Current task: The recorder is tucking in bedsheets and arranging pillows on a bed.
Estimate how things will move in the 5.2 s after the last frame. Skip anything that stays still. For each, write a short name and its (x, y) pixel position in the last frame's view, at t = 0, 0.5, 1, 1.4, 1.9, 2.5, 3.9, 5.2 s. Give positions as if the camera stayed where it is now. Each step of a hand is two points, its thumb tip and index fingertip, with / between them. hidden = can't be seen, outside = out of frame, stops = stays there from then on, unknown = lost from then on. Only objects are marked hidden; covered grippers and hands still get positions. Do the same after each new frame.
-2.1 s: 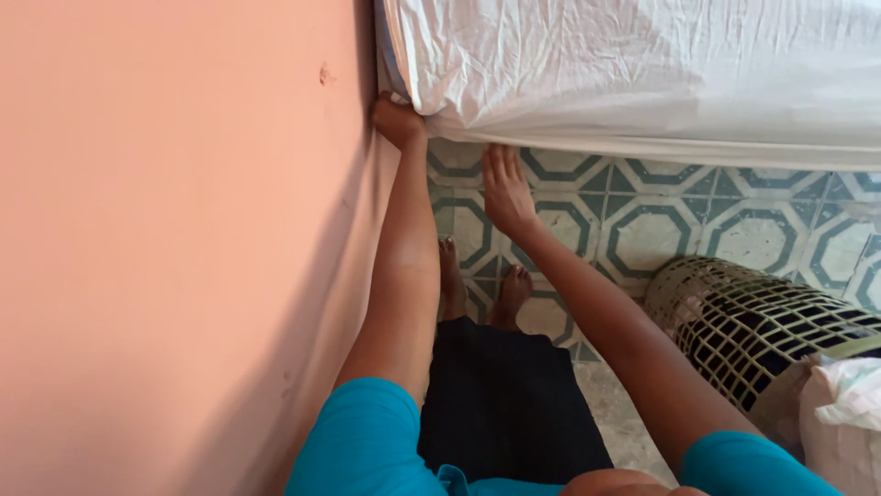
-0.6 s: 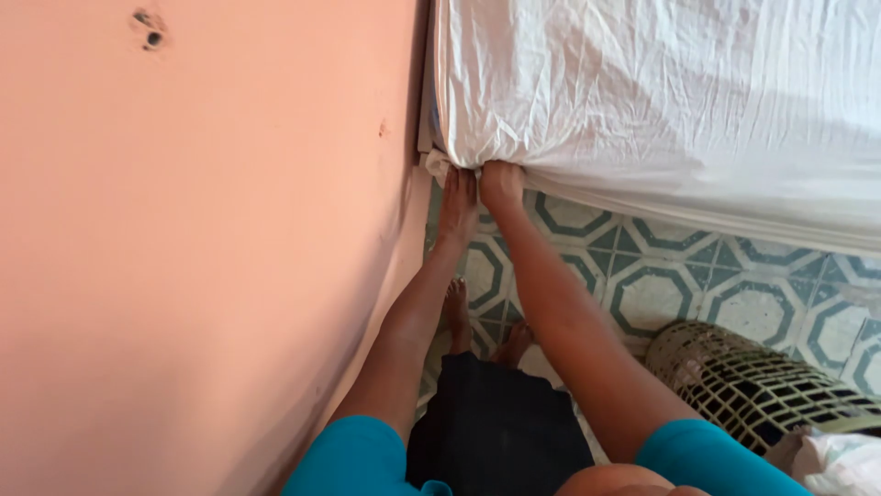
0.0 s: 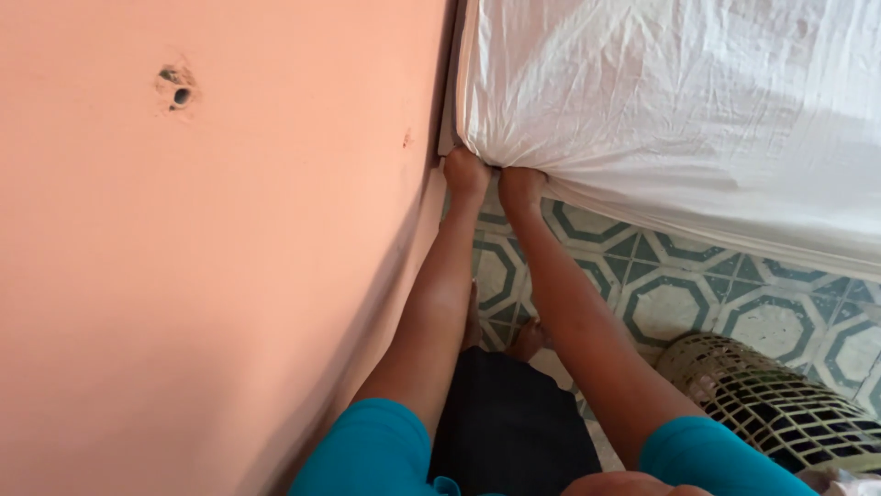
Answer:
white bedsheet: (668, 110) (651, 114) (676, 113) (702, 134) (685, 160) (685, 164) (716, 117) (723, 133)
left hand: (483, 156)/(479, 151) (479, 140)/(471, 143) (478, 132)/(470, 132) (492, 195)/(486, 165) (599, 251)/(614, 226) (642, 249)/(694, 230) (651, 213)/(649, 199) (614, 239)/(643, 215)
right hand: (508, 171)/(511, 170) (508, 199)/(510, 171) (507, 182)/(508, 168) (516, 196)/(515, 172) (742, 254)/(705, 238) (766, 235)/(789, 238) (691, 233)/(714, 199) (644, 229)/(666, 196)

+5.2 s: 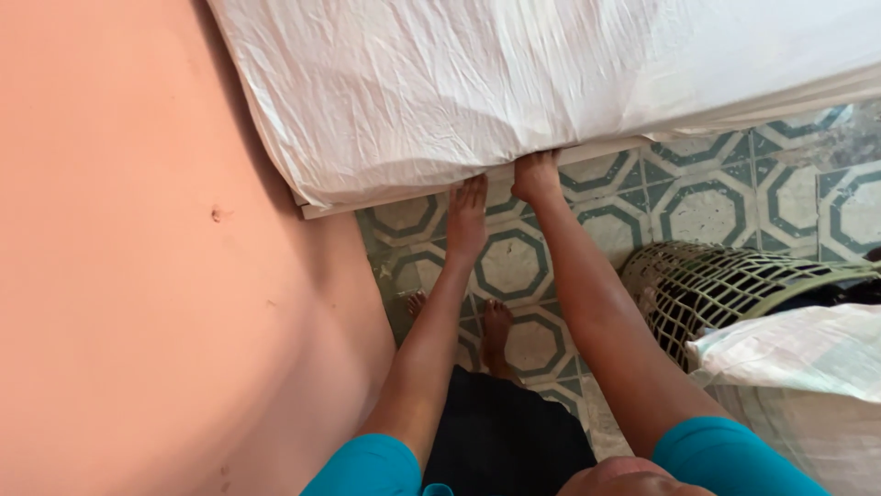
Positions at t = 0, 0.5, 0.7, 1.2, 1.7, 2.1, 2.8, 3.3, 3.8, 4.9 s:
white bedsheet: (523, 76) (523, 64) (517, 74) (517, 88) (514, 94) (507, 112) (527, 73) (511, 10) outside outside
left hand: (477, 207)/(486, 176) (464, 210)/(474, 172) (452, 213)/(470, 182) (455, 209)/(468, 169) (453, 198)/(465, 167) (432, 210)/(442, 179) (445, 197)/(442, 169) (555, 218)/(560, 182) (598, 141)/(619, 102) (733, 145)/(774, 117)
right hand: (518, 184)/(522, 147) (493, 201)/(504, 164) (482, 200)/(496, 161) (483, 198)/(483, 163) (486, 184)/(480, 158) (484, 198)/(489, 161) (464, 190)/(455, 165) (611, 150)/(617, 145) (691, 104)/(699, 99) (750, 134)/(727, 133)

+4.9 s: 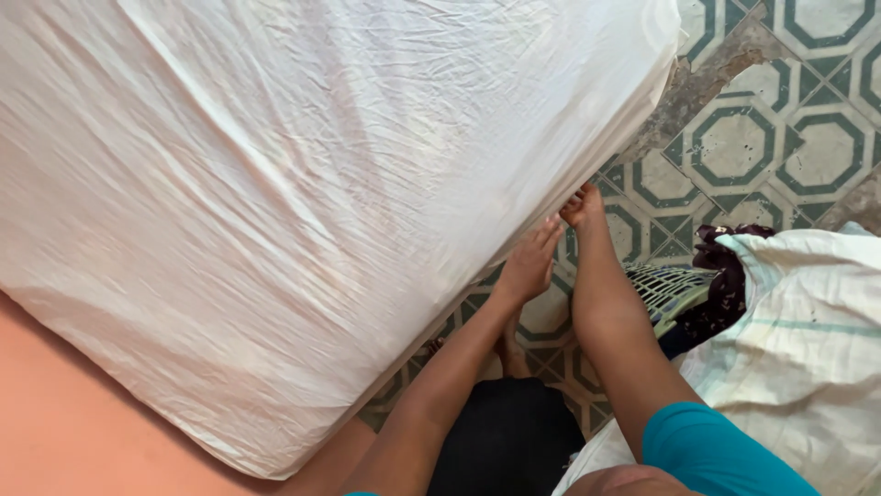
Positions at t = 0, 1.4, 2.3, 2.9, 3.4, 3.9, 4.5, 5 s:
white bedsheet: (317, 179) (303, 165) (296, 154) (302, 169) (319, 169) (328, 167) (323, 155) (324, 160)
left hand: (546, 257)/(557, 225) (539, 259)/(528, 200) (533, 251)/(522, 198) (516, 240)/(511, 199) (568, 245)/(559, 203) (559, 246)/(539, 197) (539, 240)/(531, 195) (538, 242)/(535, 199)
right hand: (586, 177)/(571, 182) (562, 187)/(564, 152) (539, 200)/(530, 179) (538, 192)/(530, 165) (628, 130)/(627, 127) (601, 152)/(614, 106) (616, 144)/(621, 113) (593, 157)/(598, 114)

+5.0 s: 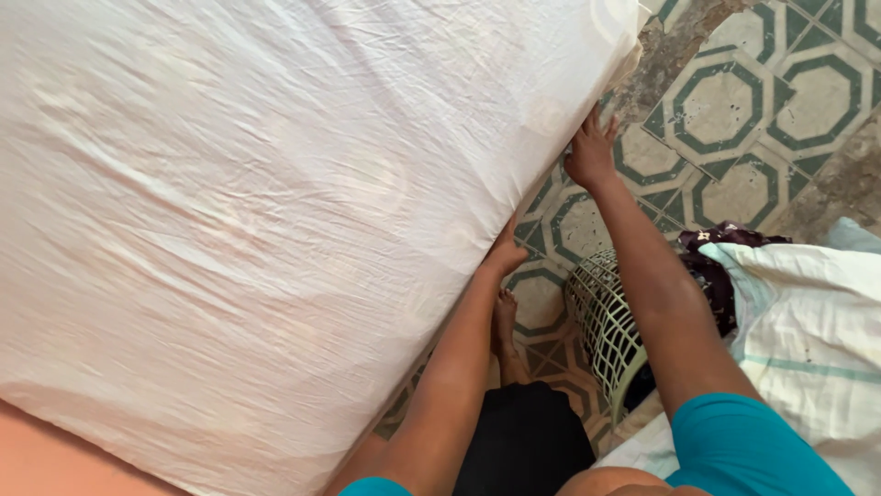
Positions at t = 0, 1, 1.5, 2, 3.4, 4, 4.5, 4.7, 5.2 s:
white bedsheet: (275, 207) (285, 201) (289, 213) (288, 210) (189, 145) stops
left hand: (523, 248)/(514, 201) (531, 244)/(515, 201) (519, 251)/(513, 203) (525, 252)/(514, 202) (329, 474)/(271, 461) outside outside outside unknown
right hand: (571, 149)/(571, 102) (570, 122)/(563, 90) (609, 99)/(615, 45) (602, 75)/(593, 39) (424, 335)/(414, 285) outside outside outside unknown

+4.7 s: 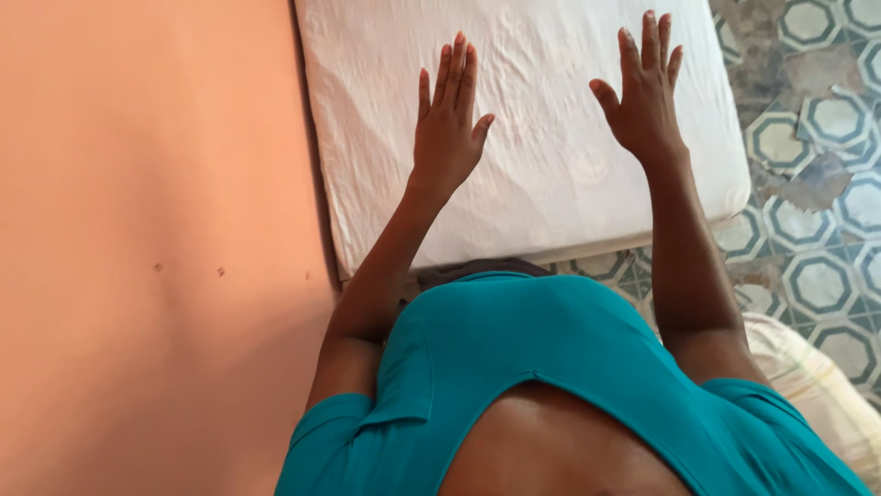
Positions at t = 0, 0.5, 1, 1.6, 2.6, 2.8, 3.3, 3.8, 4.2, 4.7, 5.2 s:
left hand: (492, 114)/(470, 46) (579, 57)/outside (608, 43)/outside (677, 32)/outside outside outside outside outside outside outside outside
right hand: (593, 81)/(623, 31) (658, 40)/outside (688, 56)/(723, 8) (813, 26)/outside outside outside outside outside outside outside outside

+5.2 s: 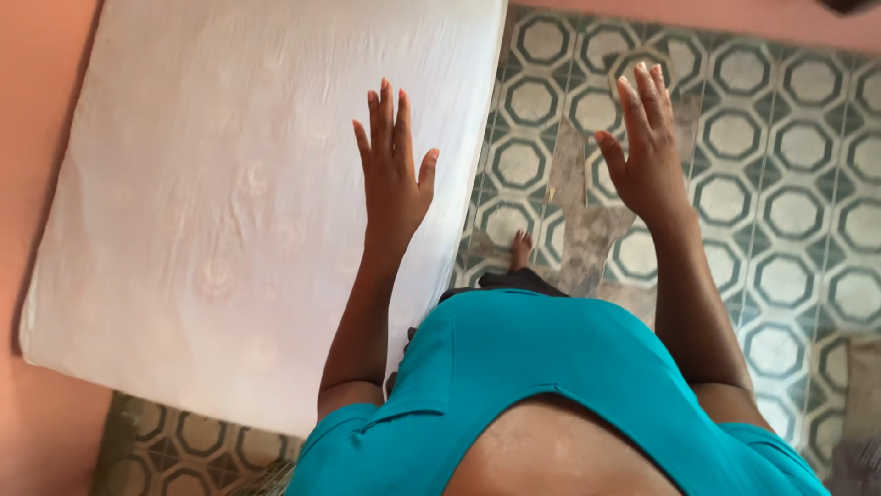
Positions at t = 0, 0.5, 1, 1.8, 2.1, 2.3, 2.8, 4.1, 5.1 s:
white bedsheet: (262, 186) (262, 186) (262, 186) (262, 186) (262, 186) (262, 186) (303, 35) (307, 37) (365, 62)
left hand: (434, 148)/(401, 93) (503, 3)/outside outside outside outside outside outside outside (341, 68)/(321, 71)
right hand: (597, 133)/(620, 84) outside outside outside outside outside outside outside outside

